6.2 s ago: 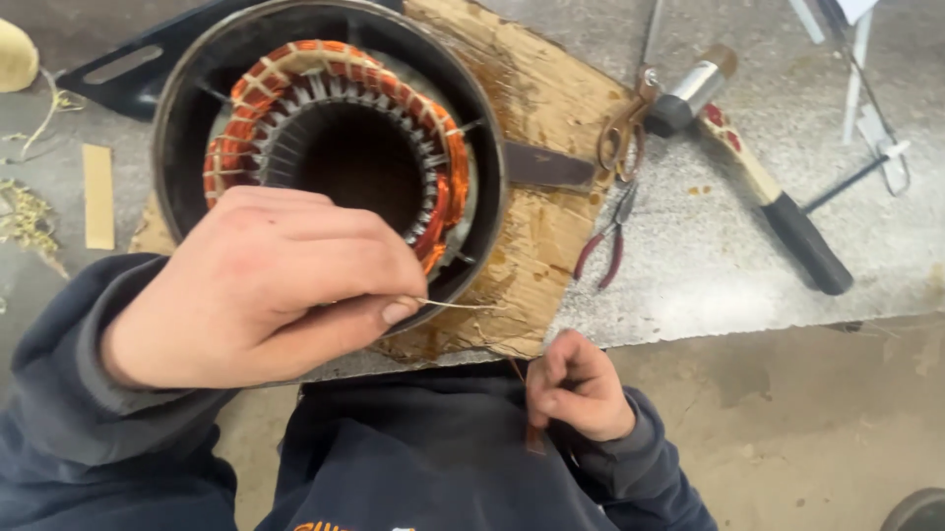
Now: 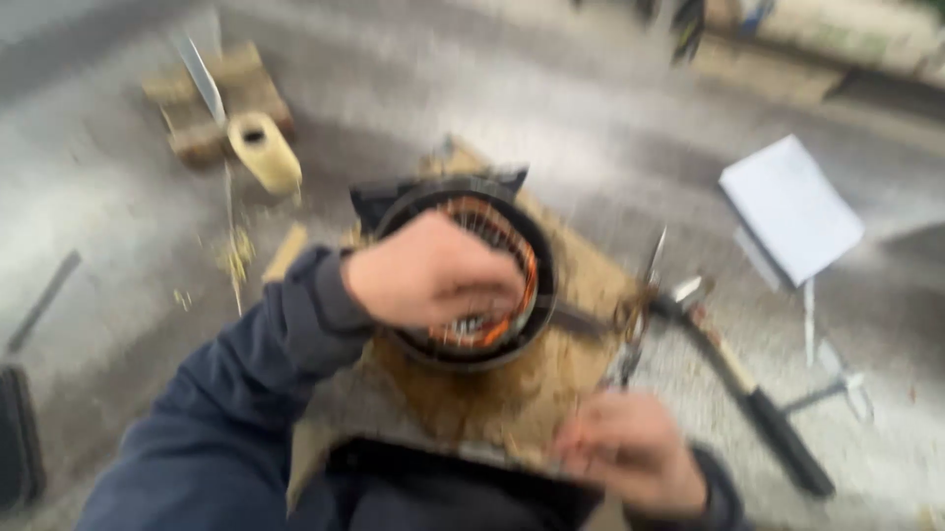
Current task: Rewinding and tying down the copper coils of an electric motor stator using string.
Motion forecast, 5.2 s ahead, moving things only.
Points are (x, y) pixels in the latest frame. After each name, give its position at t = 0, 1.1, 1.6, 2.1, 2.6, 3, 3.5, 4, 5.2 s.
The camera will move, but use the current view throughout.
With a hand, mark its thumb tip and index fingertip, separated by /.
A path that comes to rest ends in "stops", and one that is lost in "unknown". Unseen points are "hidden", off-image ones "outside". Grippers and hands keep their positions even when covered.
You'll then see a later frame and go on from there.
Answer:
motor stator with copper coils in black housing: (462, 273) (470, 264) (468, 274) (473, 285) stops
length of cream lacing string: hidden (504, 241) (507, 274) (508, 274) (508, 297) (522, 322) (541, 301) (559, 280) (650, 215)
copper wire lacing needle: hidden hidden (598, 395) (514, 368) (510, 354) hidden hidden hidden hidden
left hand: (504, 316)/(514, 307) (471, 258)/(465, 254) (459, 274)/(468, 269) (467, 274)/(471, 267) (465, 283)/(478, 271) (476, 302)/(498, 293) (503, 316)/(525, 307) (536, 406)/(546, 392) (481, 369)/(503, 357)
right hand: (570, 462)/(569, 452) (563, 387)/(570, 376) (521, 404)/(530, 376) (507, 388)/(522, 358) (535, 363)/(531, 303) (508, 320)/(520, 313) (557, 229)/(547, 231) (605, 122)/(573, 141) (718, 81)/(672, 117)

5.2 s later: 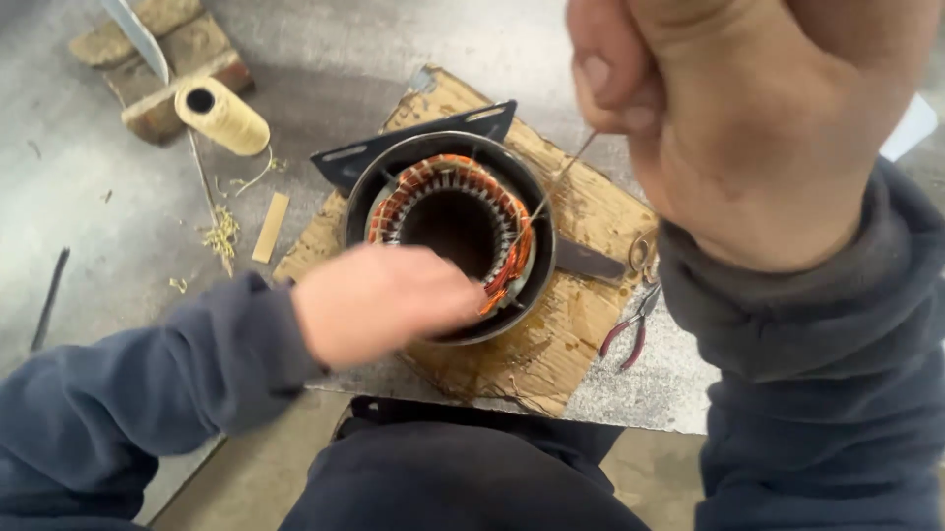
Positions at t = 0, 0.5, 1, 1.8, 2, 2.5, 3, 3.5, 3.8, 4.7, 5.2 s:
length of cream lacing string: (558, 180) (542, 243) (534, 276) (499, 323) (486, 326) (494, 362) (493, 379) (479, 364) (496, 361) (539, 355) (513, 323)
copper wire lacing needle: hidden hidden hidden hidden hidden hidden hidden hidden hidden (604, 355) (512, 384)
left hand: (447, 331)/(470, 316) (499, 307)/(492, 314) (495, 296)/(486, 297) (508, 323)/(466, 277) (501, 327)/(469, 276) (503, 343)/(465, 294) (503, 352)/(462, 301) (491, 359)/(456, 301) (478, 349)/(479, 317) (445, 347)/(438, 326) (449, 297)/(457, 277)
right hand: outside/(579, 44) (586, 64)/(585, 54) (540, 298)/(557, 296) (520, 281)/(519, 319) (509, 320)/(507, 351) (522, 409)/(521, 429) (512, 460)/(525, 480) (506, 482)/(542, 490) (533, 488)/(538, 486) (617, 368)/(609, 352) (611, 382)/(617, 362)

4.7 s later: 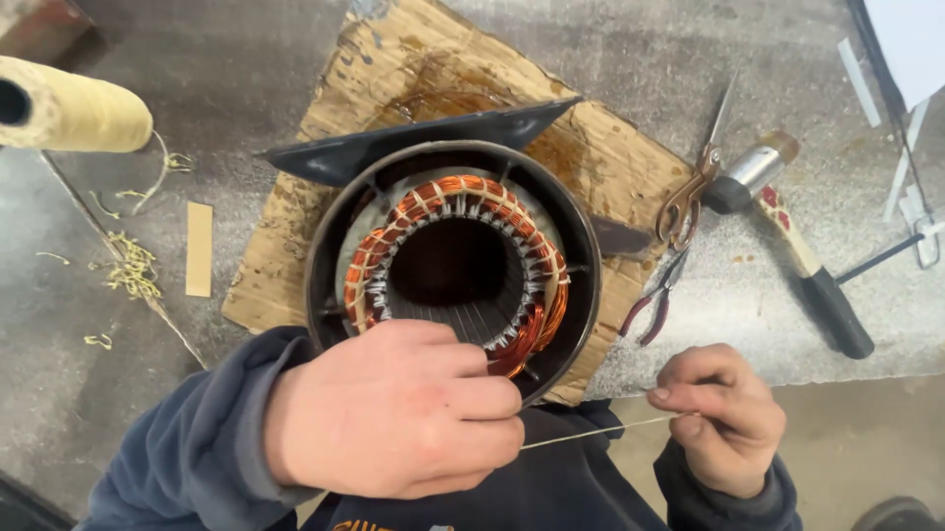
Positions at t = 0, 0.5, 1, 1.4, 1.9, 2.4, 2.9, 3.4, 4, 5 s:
length of cream lacing string: (591, 432) (571, 423) (578, 416) (580, 377) (470, 406) (471, 384) (472, 366) (497, 466) (526, 464) (562, 414)
copper wire lacing needle: (650, 395) (558, 461) (592, 433) (581, 404) (549, 412) (516, 420) (505, 396) (509, 421) hidden hidden
left hand: (489, 465)/(480, 443) (497, 423)/(507, 396) (482, 395)/(498, 371) (472, 359)/(458, 340) (416, 403)/(420, 376) (386, 444)/(401, 409) (408, 438)/(440, 416) (431, 446)/(467, 422) (454, 445)/(498, 441) (501, 474)/(550, 456)
right hand: (666, 414)/(656, 391) (683, 481)/(686, 447) (667, 471)/(674, 435) (662, 429)/(675, 407) (568, 481)/(560, 466) (522, 451)/(562, 454) (497, 424)/(533, 437) (523, 419)/(531, 415) (484, 332)/(494, 326) (550, 267)/(504, 272)

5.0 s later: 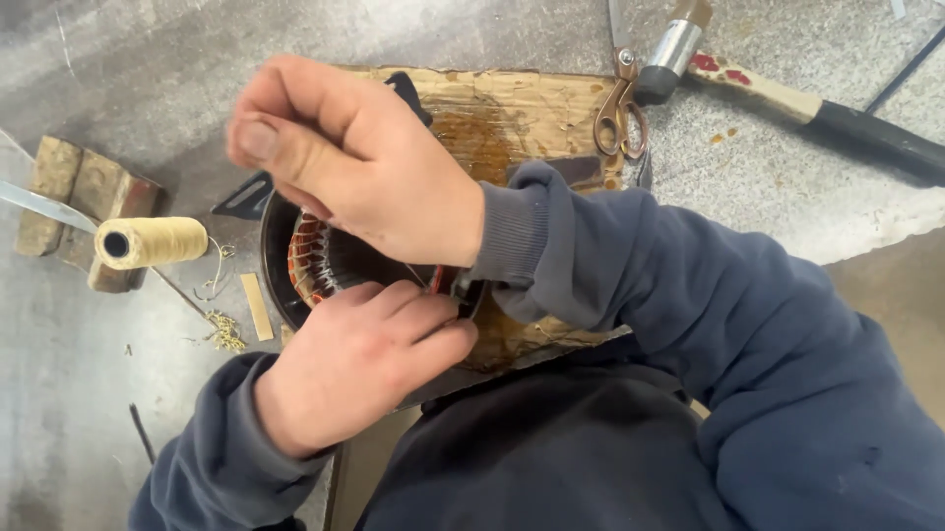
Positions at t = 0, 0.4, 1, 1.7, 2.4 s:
left hand: (431, 359)/(466, 332) (430, 339)/(454, 317) (419, 289)/(402, 308) (400, 273)/(405, 282) (426, 311)/(413, 313)
right hand: (245, 137)/(254, 164) (215, 106)/(207, 133) (313, 124)/(302, 154) (423, 301)/(394, 257) (404, 298)/(400, 254)

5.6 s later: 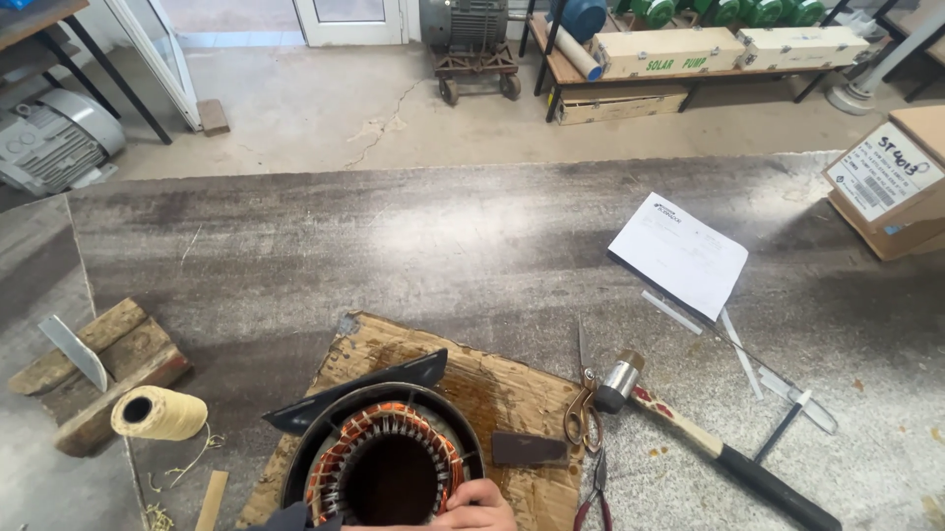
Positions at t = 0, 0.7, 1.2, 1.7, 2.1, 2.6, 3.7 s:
copper wire lacing needle: hidden hidden (495, 419) (379, 400) (433, 355) (410, 347) (405, 497)
right hand: (458, 509)/(459, 509) outside/(449, 524) outside/(425, 509) (517, 496)/(516, 506) (493, 464)/(500, 470) outside/(425, 484) outside

